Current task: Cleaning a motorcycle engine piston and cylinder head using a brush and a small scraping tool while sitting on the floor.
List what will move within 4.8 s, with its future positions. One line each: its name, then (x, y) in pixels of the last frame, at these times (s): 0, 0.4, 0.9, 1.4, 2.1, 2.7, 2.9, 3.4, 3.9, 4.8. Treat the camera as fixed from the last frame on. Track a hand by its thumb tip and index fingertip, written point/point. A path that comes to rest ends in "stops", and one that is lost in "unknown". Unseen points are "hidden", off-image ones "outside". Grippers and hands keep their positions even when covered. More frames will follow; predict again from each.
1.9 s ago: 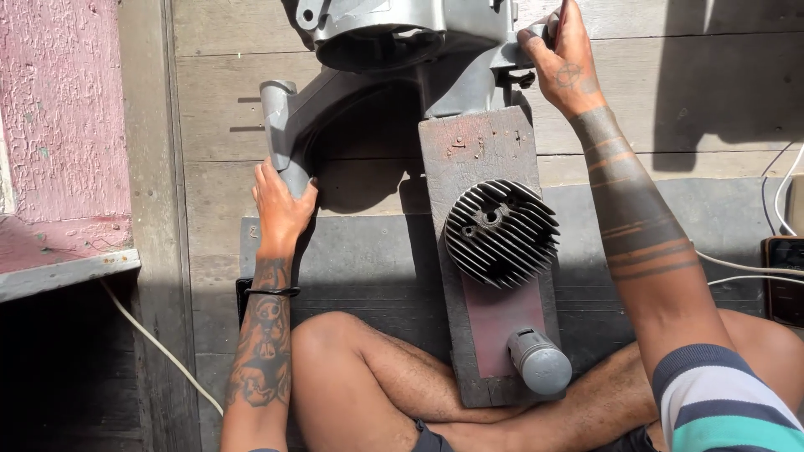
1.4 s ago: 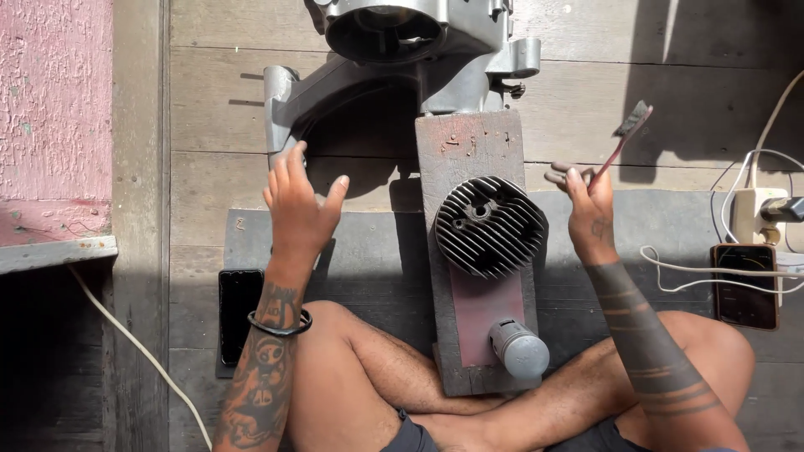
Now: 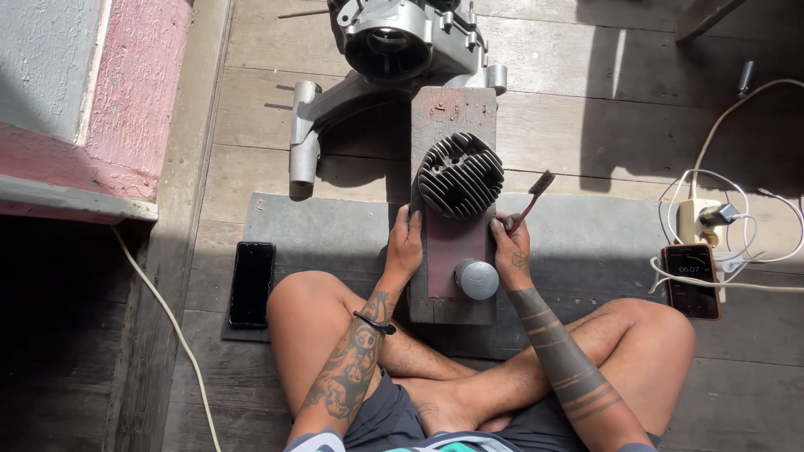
red toothbrush: (526, 208) (521, 245) (502, 273) (495, 259) (516, 258) (512, 270) stops
left hand: (416, 209)/(417, 197) (465, 301)/(441, 240) (472, 298)/(456, 256) (478, 301)/(461, 260) (477, 299)/(461, 260) (474, 296)/(457, 260) (474, 298)/(457, 262) (531, 334)/(538, 322) (653, 236)/(659, 220) (668, 246)/(678, 237)
right hand: (497, 217)/(506, 226) (534, 276)/(526, 285) (514, 302)/(509, 291) (498, 277)/(500, 284) (519, 265)/(526, 283) (542, 290)/(559, 268) (673, 370)/(661, 355) (699, 312)/(729, 298) (724, 295)/(729, 285) (694, 297)/(733, 276)

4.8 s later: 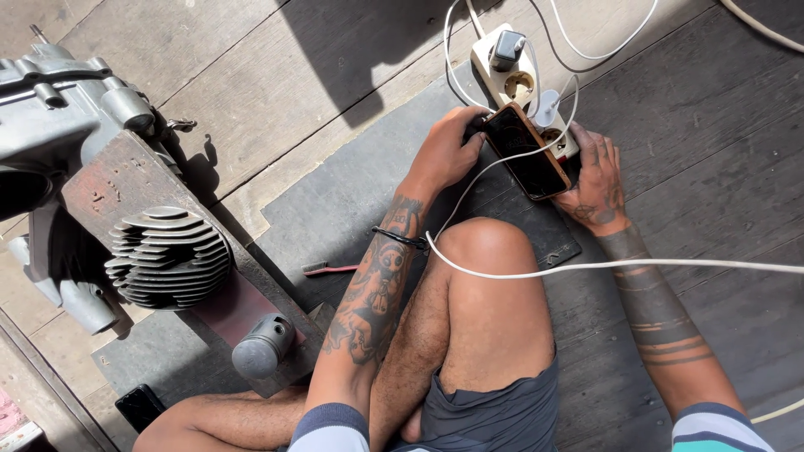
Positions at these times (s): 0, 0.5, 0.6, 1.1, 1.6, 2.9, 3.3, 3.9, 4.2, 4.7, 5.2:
red toothbrush: (344, 269) (344, 269) (344, 269) (344, 269) (344, 269) (344, 269) (344, 269) (344, 269) (344, 269) (357, 260) (340, 252)
phone in orange case: (525, 152) (528, 158) (533, 165) (556, 206) (556, 207) (547, 221) (545, 204) (548, 191) (553, 194) stops
cream power strip with chargers: (525, 93) (530, 102) (534, 108) (561, 149) (562, 150) (556, 172) (557, 161) stops
left hand: (482, 133)/(491, 110) (487, 145)/(496, 115) (492, 151)/(501, 119) (503, 193)/(526, 168) (453, 195)/(455, 188) (186, 433)/(186, 404) (201, 403)/(201, 380) (190, 390)/(193, 367) (189, 392)/(190, 369) (266, 383)/(208, 358) (281, 360)/(204, 356)
right hand: (546, 172)/(573, 119) (547, 168)/(576, 130) (551, 173)/(581, 137) (575, 222)/(607, 179) (591, 233)/(634, 191) (543, 259)/(609, 233) (545, 231)/(587, 212) (549, 211)/(585, 203) (537, 244)/(588, 241) (373, 275)/(364, 239) (360, 267)/(362, 253)

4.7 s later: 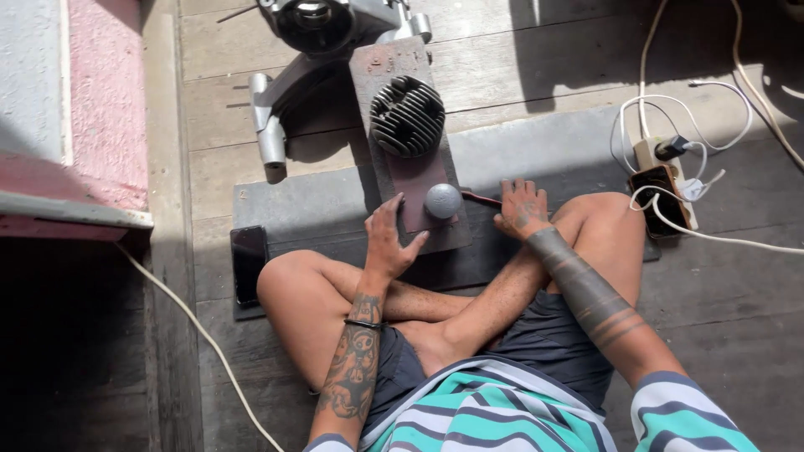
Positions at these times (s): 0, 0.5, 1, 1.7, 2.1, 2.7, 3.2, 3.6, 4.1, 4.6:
red toothbrush: (491, 202) (492, 186) (490, 201) (427, 193) (423, 206) (476, 191) (474, 193) (479, 182) (475, 188) (469, 194)
left hand: (425, 235)/(401, 194) (429, 234)/(395, 194) (431, 243)/(403, 203) (443, 256)/(424, 223) (434, 260)/(427, 226) (429, 242)/(415, 210) (439, 225)/(412, 189) stops
right hand: (498, 218)/(506, 188) (503, 199)/(505, 193) (487, 203)/(501, 209) (439, 207)/(435, 199) (427, 209)/(448, 219) (476, 194)/(493, 205) (471, 193)/(489, 203) (478, 183)/(492, 198) (473, 188)/(491, 202) (469, 192)/(485, 206)

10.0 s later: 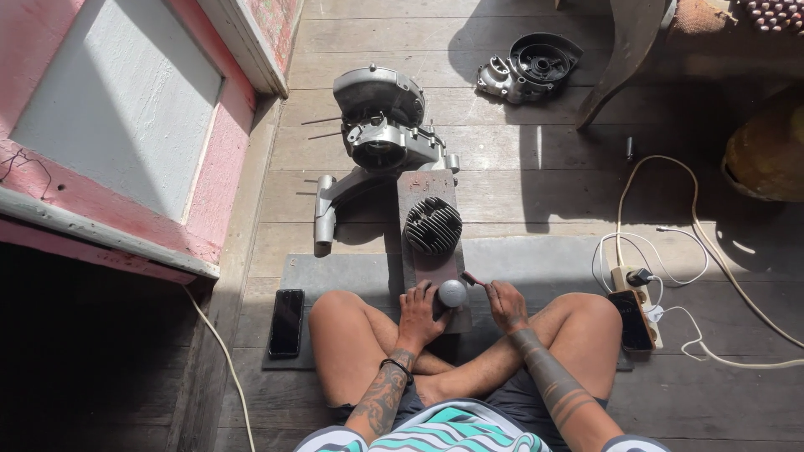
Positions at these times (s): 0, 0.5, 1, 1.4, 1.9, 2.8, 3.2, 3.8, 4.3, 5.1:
left hand: (450, 315)/(437, 288) (452, 312)/(436, 287) (452, 311)/(437, 285) (454, 310)/(438, 288) (449, 323)/(438, 301) (456, 315)/(431, 266) (460, 311)/(449, 279) (460, 311)/(448, 279) (459, 312)/(448, 278) (308, 328)/(282, 314)
right hand: (486, 281)/(493, 297) (482, 285)/(491, 302) (484, 285)/(488, 302) (489, 277)/(488, 293) (487, 299)/(498, 314) (491, 286)/(501, 303) (492, 290)/(499, 307) (485, 296)/(495, 308) stops

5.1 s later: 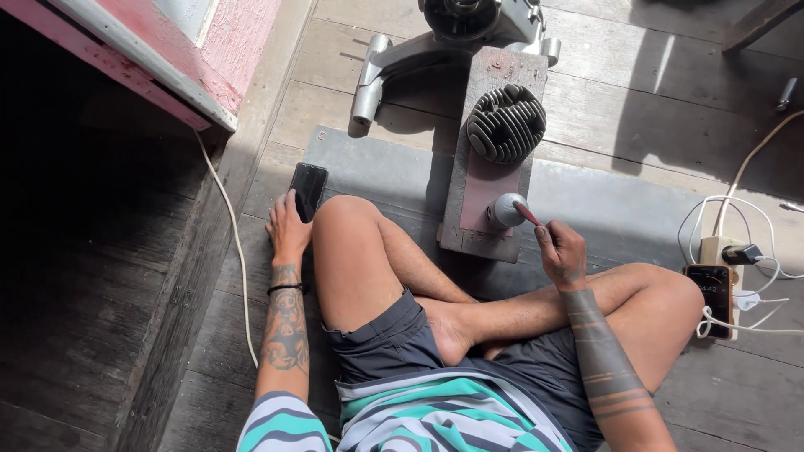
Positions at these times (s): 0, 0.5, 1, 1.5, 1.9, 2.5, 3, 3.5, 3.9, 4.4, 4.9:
red toothbrush: (535, 222) (549, 212) (542, 219) (542, 217) (548, 219) (535, 223) (544, 220) (554, 213) (541, 220) (542, 222) (548, 220)
black smartphone: (304, 196) (301, 230) stops
left hand: (319, 213)/(293, 190) (311, 257)/(279, 228) (485, 248)/(466, 178) (499, 248)/(480, 180) (500, 236)/(491, 190) stops
right hand: (539, 225)/(546, 245) (554, 216)/(555, 238) (547, 225)/(551, 251) (548, 220)/(549, 247) (552, 222)/(555, 248) (541, 225)/(544, 250) (552, 220)/(553, 247) (558, 216)/(561, 240) (544, 223)/(547, 246) stops

